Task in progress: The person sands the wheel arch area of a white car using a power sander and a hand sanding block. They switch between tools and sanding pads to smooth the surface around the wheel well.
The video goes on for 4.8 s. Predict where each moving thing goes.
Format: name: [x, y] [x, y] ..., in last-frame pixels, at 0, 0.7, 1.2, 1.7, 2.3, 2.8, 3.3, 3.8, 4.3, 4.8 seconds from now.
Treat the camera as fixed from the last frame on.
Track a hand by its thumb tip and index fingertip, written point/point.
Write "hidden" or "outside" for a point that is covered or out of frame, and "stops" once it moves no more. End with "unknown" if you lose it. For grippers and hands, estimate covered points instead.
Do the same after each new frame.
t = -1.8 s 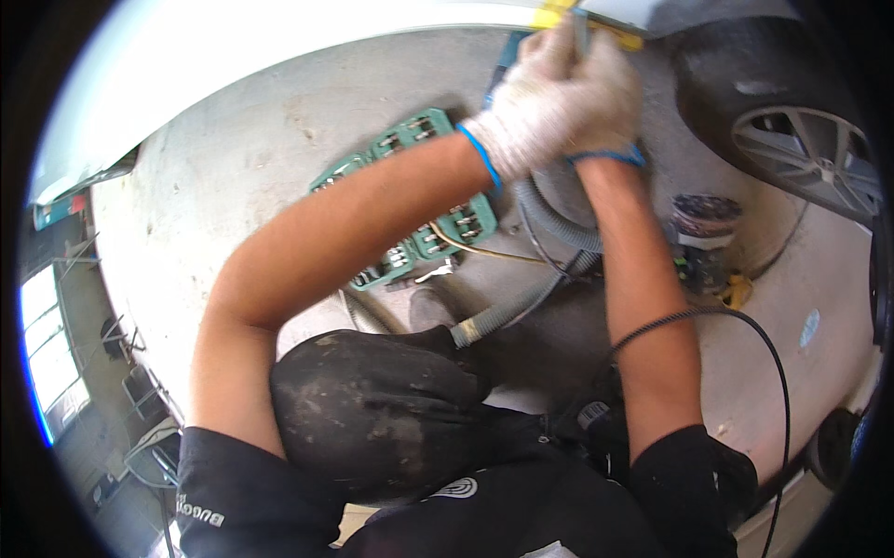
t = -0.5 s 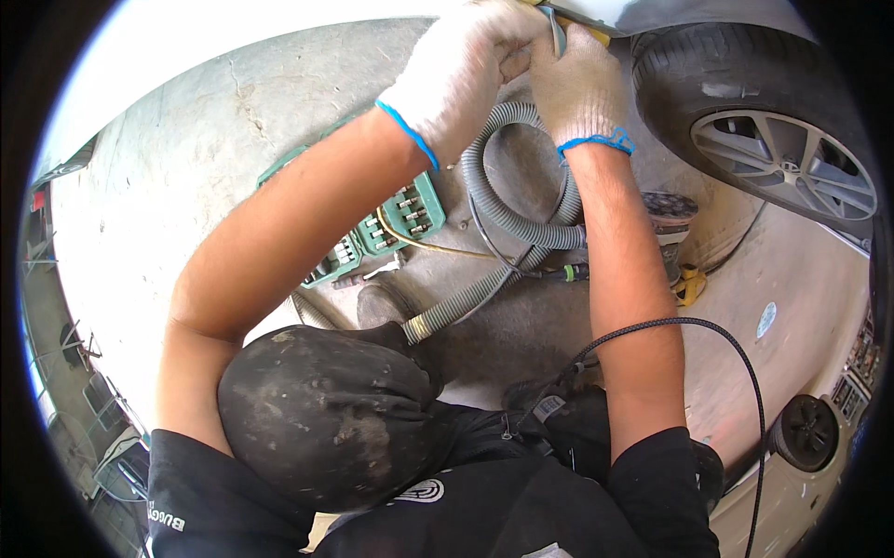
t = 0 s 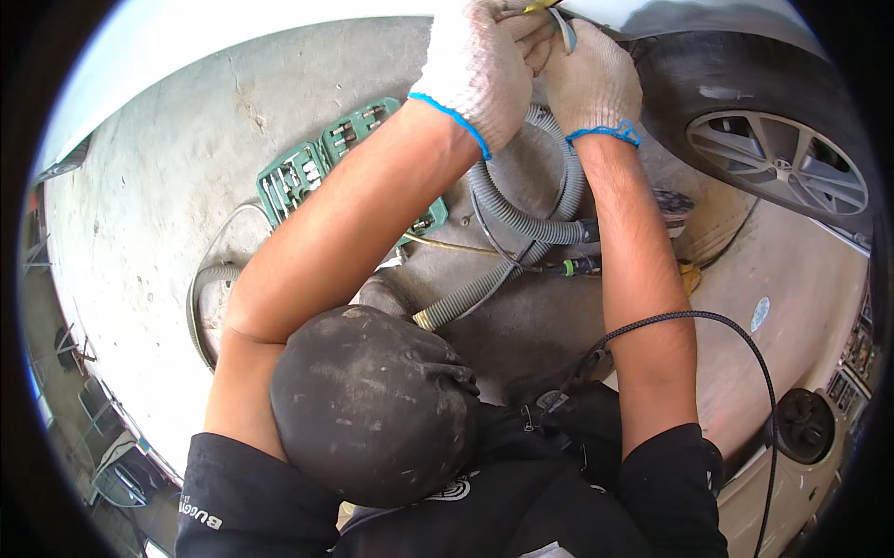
light blue sandpaper disc: [564, 29] [564, 31] [555, 33] [545, 27] [580, 126] [573, 54] [577, 31] [585, 40] stops
left hand: [488, 57]/[489, 33] [494, 32]/[497, 11] [506, 36]/[507, 14] [458, 10]/outside [563, 21]/[566, 26] [494, 30]/[508, 30] [562, 59]/[554, 50] [611, 100]/[564, 60] [594, 90]/[567, 56] [588, 85]/[565, 57]
right hand: [554, 35]/[560, 37] [550, 32]/[554, 40] [522, 16]/[520, 33] [532, 20]/[534, 30] [565, 128]/[560, 145] [559, 49]/[563, 62] [522, 7]/[530, 22] [531, 9]/[539, 30] [530, 12]/[550, 23] [524, 11]/[539, 30]

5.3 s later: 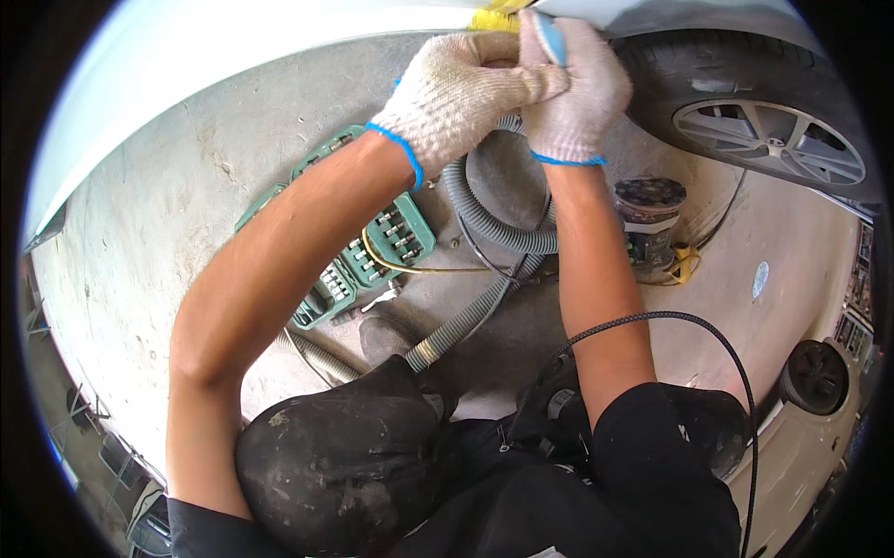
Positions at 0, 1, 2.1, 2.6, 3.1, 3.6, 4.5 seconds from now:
light blue sandpaper disc: [550, 39] [616, 95] [558, 115] [533, 147] [539, 159] [548, 170] [559, 70]
left hand: [562, 80]/[544, 54] [536, 101]/[524, 80] [532, 81]/[520, 81] [546, 141]/[523, 135] [572, 151]/[549, 157] [571, 185]/[556, 180] [529, 137]/[493, 115]
right hand: [496, 8]/[509, 25] [588, 74]/[595, 83] [562, 136]/[552, 136] [566, 113]/[551, 104] [573, 98]/[556, 95] [568, 106]/[524, 98] [538, 52]/[527, 52]

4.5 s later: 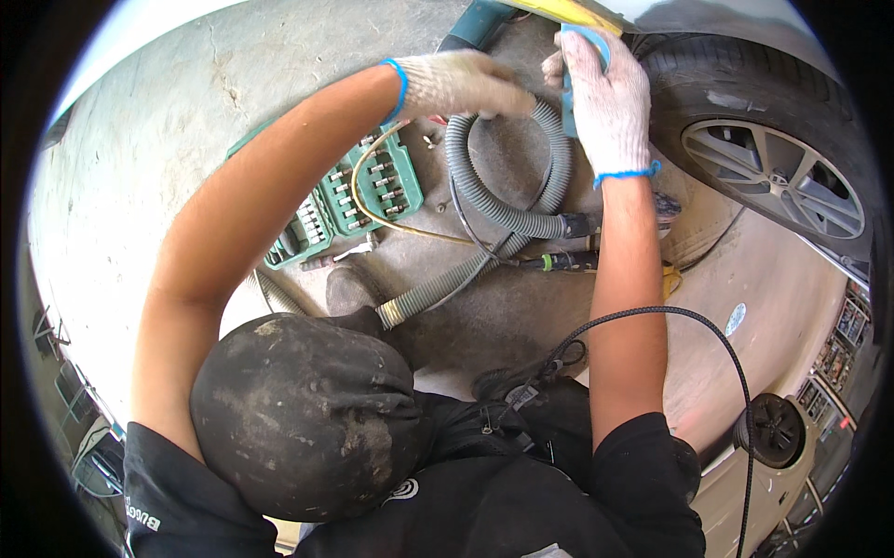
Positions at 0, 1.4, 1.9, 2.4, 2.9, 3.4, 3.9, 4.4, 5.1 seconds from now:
light blue sandpaper disc: [581, 59] [586, 30] [594, 33] [590, 30] [579, 30] [580, 25] [549, 7] [549, 10] [567, 14]
left hand: [539, 114]/[507, 94] [587, 41]/[568, 45] [589, 44]/[572, 52] [583, 34]/[567, 39] [574, 38]/[558, 42] [584, 36]/[565, 41] [560, 19]/[548, 27] [548, 15]/[531, 24] [575, 20]/[548, 26]
right hand: [566, 37]/[555, 38] [561, 8]/[569, 4] [568, 12]/[574, 6] [560, 12]/[566, 5] [557, 4]/outside [558, 3]/[565, 3] outside outside outside

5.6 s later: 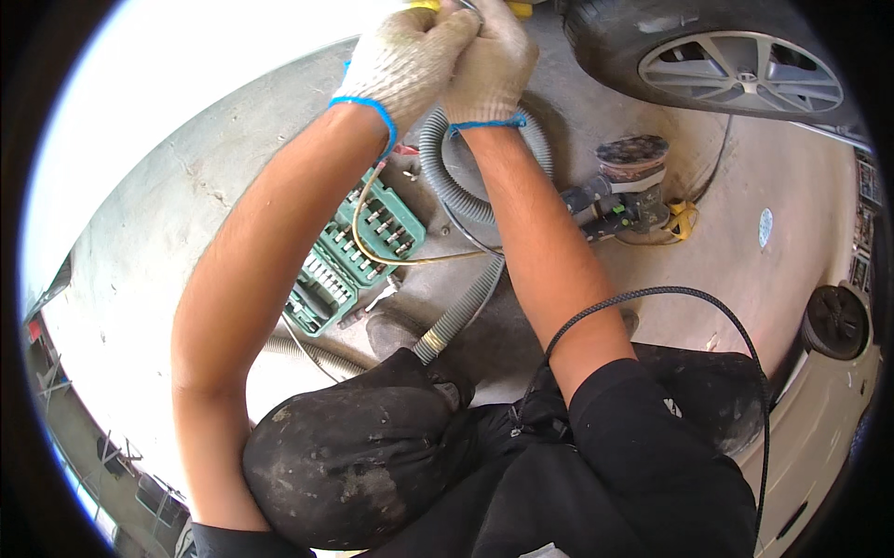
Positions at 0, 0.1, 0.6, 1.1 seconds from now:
light blue sandpaper disc: [471, 10] [470, 16] [478, 9] [453, 20]
left hand: [482, 13]/[457, 22] [477, 11]/[453, 20] [500, 20]/[467, 25] [463, 22]/[430, 32]
right hand: outside [423, 0]/outside [472, 9]/[454, 3] [454, 10]/[436, 1]

